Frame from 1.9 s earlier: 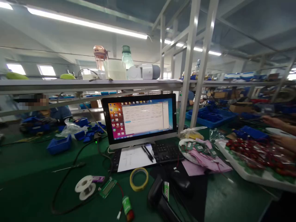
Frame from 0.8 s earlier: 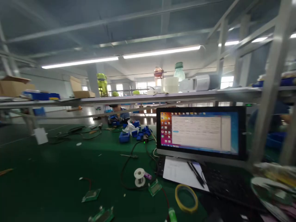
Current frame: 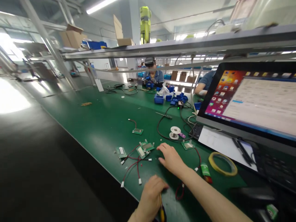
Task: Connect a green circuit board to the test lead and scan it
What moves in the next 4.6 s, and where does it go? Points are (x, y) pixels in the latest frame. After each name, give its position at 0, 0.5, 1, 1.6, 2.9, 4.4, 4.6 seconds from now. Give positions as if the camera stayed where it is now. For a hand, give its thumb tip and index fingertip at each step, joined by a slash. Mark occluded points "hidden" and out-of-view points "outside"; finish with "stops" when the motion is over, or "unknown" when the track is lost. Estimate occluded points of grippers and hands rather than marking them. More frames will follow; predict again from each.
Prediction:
green circuit board with barcode label: (148, 147) (148, 146) (179, 164) (177, 156) (186, 165) (189, 162) (189, 162)
yellow test lead: (162, 208) (163, 213) (159, 220) (152, 201) outside outside outside
left hand: (163, 186)/(170, 190) (160, 193)/(165, 201) (159, 193)/(163, 202) (150, 173)/(149, 170) (198, 211)/(198, 216) (186, 196)/(189, 192) (185, 198)/(188, 196)
right hand: (161, 159)/(156, 151) (150, 147)/(148, 146) (178, 161)/(177, 162) (182, 190)/(184, 189) (202, 215)/(200, 221) outside outside

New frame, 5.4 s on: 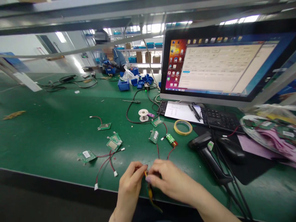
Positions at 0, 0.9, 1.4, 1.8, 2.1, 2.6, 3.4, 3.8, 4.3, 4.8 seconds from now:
green circuit board with barcode label: (154, 136) (155, 141) (154, 154) stops
yellow test lead: (150, 190) (144, 193) (150, 192) (152, 190) (151, 188) (150, 187) (148, 186) (149, 187) (149, 187) (152, 189)
left hand: (142, 171)/(148, 167) (141, 176)/(145, 175) (149, 170)/(152, 172) (150, 171)/(155, 171) (149, 168)/(154, 167) (148, 168)/(153, 168) (147, 166)/(151, 167) (149, 166)/(153, 167) (150, 165)/(153, 168) (150, 167)/(153, 169)
right hand: (149, 174)/(149, 176) (155, 146)/(152, 133) (160, 170)/(153, 144) (160, 167)/(153, 145) (155, 166)/(154, 144) (155, 163)/(152, 144) (155, 163)/(151, 146) stops

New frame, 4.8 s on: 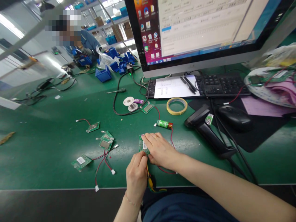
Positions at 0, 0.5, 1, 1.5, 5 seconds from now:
right hand: (149, 151)/(142, 136) (149, 150)/(142, 137) (150, 151)/(142, 136) (149, 151)/(142, 137) (215, 130)/(219, 117)

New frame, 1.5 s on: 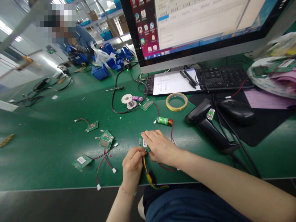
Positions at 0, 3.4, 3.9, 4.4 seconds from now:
black handheld barcode scanner: (206, 120) (208, 124) (195, 166) (165, 165)
right hand: (150, 149)/(142, 135) (217, 125)/(221, 112) (212, 197)/(192, 179) (179, 182)/(169, 169)

